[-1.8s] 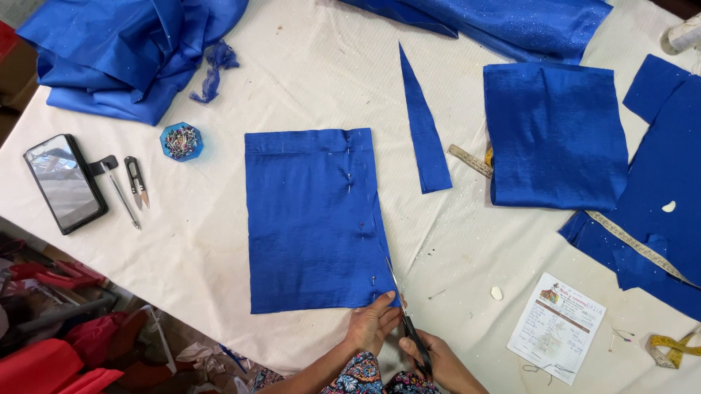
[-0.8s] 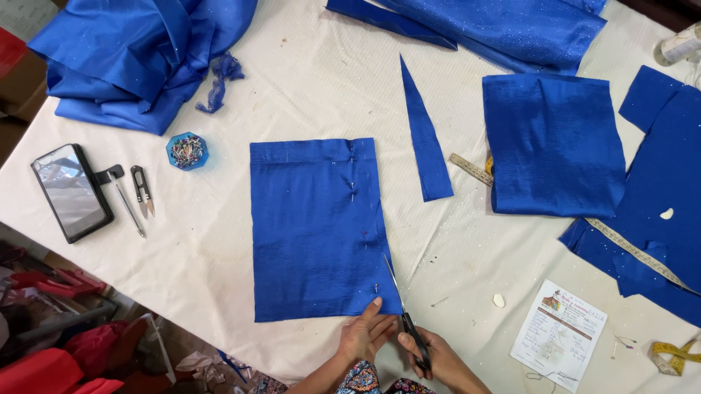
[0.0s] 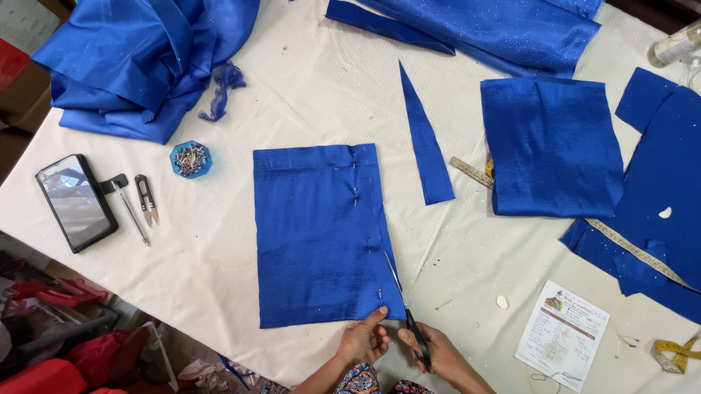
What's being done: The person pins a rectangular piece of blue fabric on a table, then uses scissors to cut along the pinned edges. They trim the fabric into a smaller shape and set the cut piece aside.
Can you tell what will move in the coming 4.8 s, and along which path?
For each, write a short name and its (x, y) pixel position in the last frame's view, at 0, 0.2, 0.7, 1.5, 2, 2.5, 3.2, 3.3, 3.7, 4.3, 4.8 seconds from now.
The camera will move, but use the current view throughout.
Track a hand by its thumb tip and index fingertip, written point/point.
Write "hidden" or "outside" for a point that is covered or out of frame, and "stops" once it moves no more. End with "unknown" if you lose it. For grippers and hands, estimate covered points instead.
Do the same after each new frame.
large black-handled scissors: (406, 310) (406, 308) (403, 302) (399, 298) (395, 288) (389, 279) (387, 271) (387, 269) (386, 269) (384, 261) (383, 250)
left hand: (388, 307)/(381, 320) (388, 307)/(380, 321) (387, 309)/(377, 325) (385, 310)/(374, 328) (384, 310)/(374, 327) (381, 312)/(373, 329) stops
right hand: (399, 330)/(405, 344) (400, 330)/(408, 345) (393, 319)/(401, 337) (389, 310)/(391, 328) (382, 299)/(380, 313) (377, 291)/(375, 307) (377, 281)/(370, 294) (376, 279)/(368, 288) (375, 281)/(368, 293) (371, 270)/(371, 291) (369, 259)/(363, 263)

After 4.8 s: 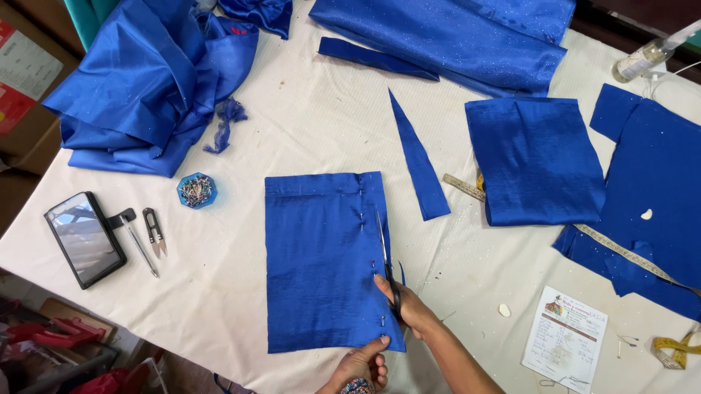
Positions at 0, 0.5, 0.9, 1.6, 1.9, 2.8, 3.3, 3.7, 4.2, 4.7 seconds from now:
large black-handled scissors: (388, 266) (387, 263) (386, 258) (386, 256) (385, 256) (383, 239) (383, 231) (380, 230) (378, 234) (379, 226)
right hand: (376, 275)/(369, 281) (375, 274)/(370, 280) (374, 264)/(369, 270) (371, 260)/(368, 264) (372, 262)/(368, 269) (369, 242)/(366, 248) (365, 230)/(373, 260) (367, 237)/(372, 252) (365, 246)/(373, 266) (367, 237)/(375, 258)

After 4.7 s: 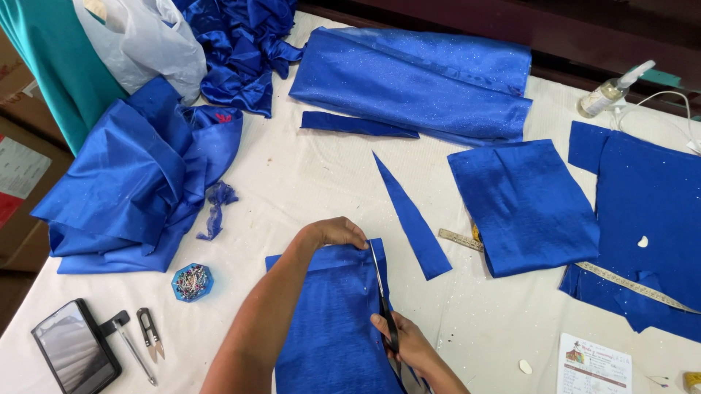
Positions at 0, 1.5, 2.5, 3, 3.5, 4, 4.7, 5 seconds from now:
pinned blue fabric panel: (331, 331) (331, 331) (298, 254) (303, 310) (307, 309) (307, 309) (314, 309) (315, 296)
large black-handled scissors: (382, 298) (379, 272) (448, 288) stops
narrow blue fabric offcut strip: (382, 273) (382, 273) (385, 312) (377, 292) outside outside outside outside
left hand: (367, 248)/(367, 249) (368, 246)/(369, 245) (259, 275)/(273, 253) outside/(317, 389) outside outside (288, 341)/(278, 328) (319, 294)/(315, 267)
right hand: (371, 312)/(383, 331) (369, 291)/(374, 306) (383, 328)/(402, 315) (388, 332)/(392, 325) outside (418, 345)/(419, 338) (352, 364)/(367, 351) (357, 292)/(353, 309)

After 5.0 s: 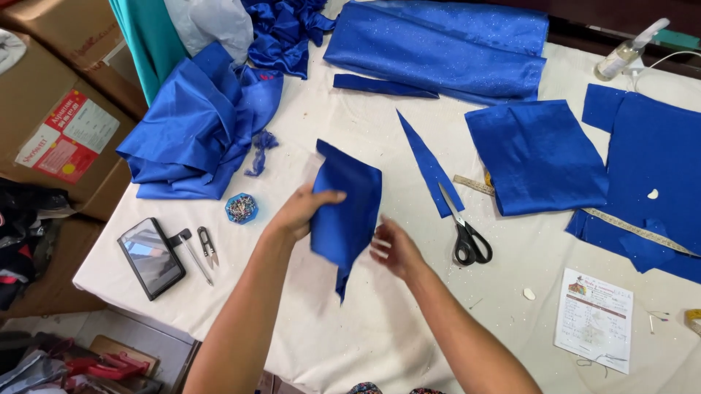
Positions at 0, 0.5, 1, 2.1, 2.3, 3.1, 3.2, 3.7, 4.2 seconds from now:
pinned blue fabric panel: (346, 213) (343, 229) (342, 257) (373, 267) (374, 267) (363, 265) (363, 264) (364, 265) (370, 267)
large black-handled scissors: (461, 223) (461, 223) (461, 223) (461, 223) (461, 223) (464, 224) (466, 223) (467, 225) (491, 290)
left hand: (352, 198)/(347, 186) (317, 257)/(307, 248) (337, 314)/(333, 316) (348, 251)/(337, 197) (347, 252)/(344, 192) (427, 303)/(432, 255) (432, 311)/(439, 255) (421, 325)/(447, 260) (434, 371)/(441, 318)
right hand: (381, 219)/(377, 235) (413, 238)/(404, 246) (400, 269)/(403, 268) (356, 304)/(368, 262) (356, 304)/(368, 262) (458, 261)/(462, 252) (460, 257)/(466, 253) (475, 254)/(486, 247) (495, 321)/(500, 329)

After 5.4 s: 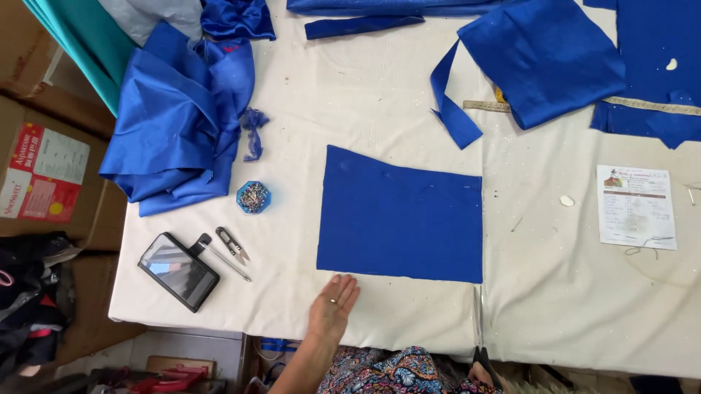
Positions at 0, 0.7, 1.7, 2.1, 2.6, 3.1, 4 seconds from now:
large black-handled scissors: hidden (469, 332) (493, 321) (492, 331) (488, 333) (493, 294) (489, 298)
left hand: (338, 282)/(340, 277) (384, 287)/(391, 288) (473, 263)/(470, 268) (447, 251)/(440, 255) (474, 258)/(466, 262) (482, 263)/(478, 268) (480, 265)/(479, 269)

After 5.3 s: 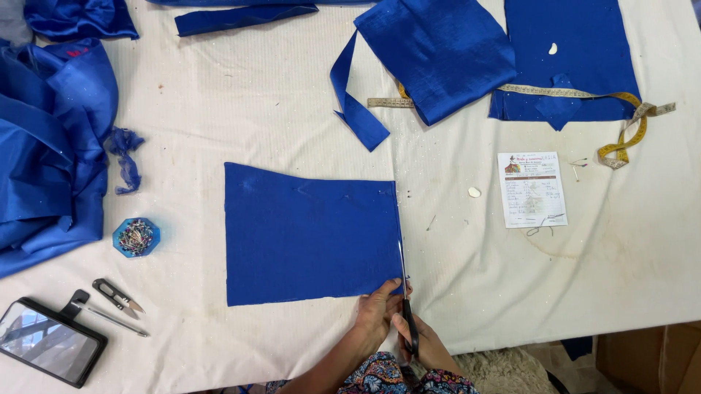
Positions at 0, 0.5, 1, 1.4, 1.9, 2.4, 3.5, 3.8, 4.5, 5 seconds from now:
pinned blue fabric panel: (312, 236) (312, 237) (312, 236) (313, 236) (312, 237) (333, 234) (336, 240) stops
large black-handled scissors: (406, 300) (406, 300) (404, 300) (404, 297) (405, 302) (393, 309) (432, 294) (434, 283) (438, 274) (436, 271)
left hand: (401, 280)/(401, 282) (400, 280)/(401, 281) (400, 280)/(402, 281) (400, 281)/(403, 281) (374, 258)/(364, 256) (385, 218)/(386, 215) (398, 187)/(389, 186) (417, 193)/(394, 176) (409, 209)/(407, 215) (408, 209)/(406, 216)
right hand: (393, 315)/(392, 329) (392, 316)/(394, 330) (392, 318)/(392, 334) (391, 311)/(401, 334) (391, 319)/(402, 339) (404, 344)/(407, 340) (420, 316)/(432, 326) (423, 307)/(441, 318) (428, 298)/(447, 305) (422, 295)/(441, 299)

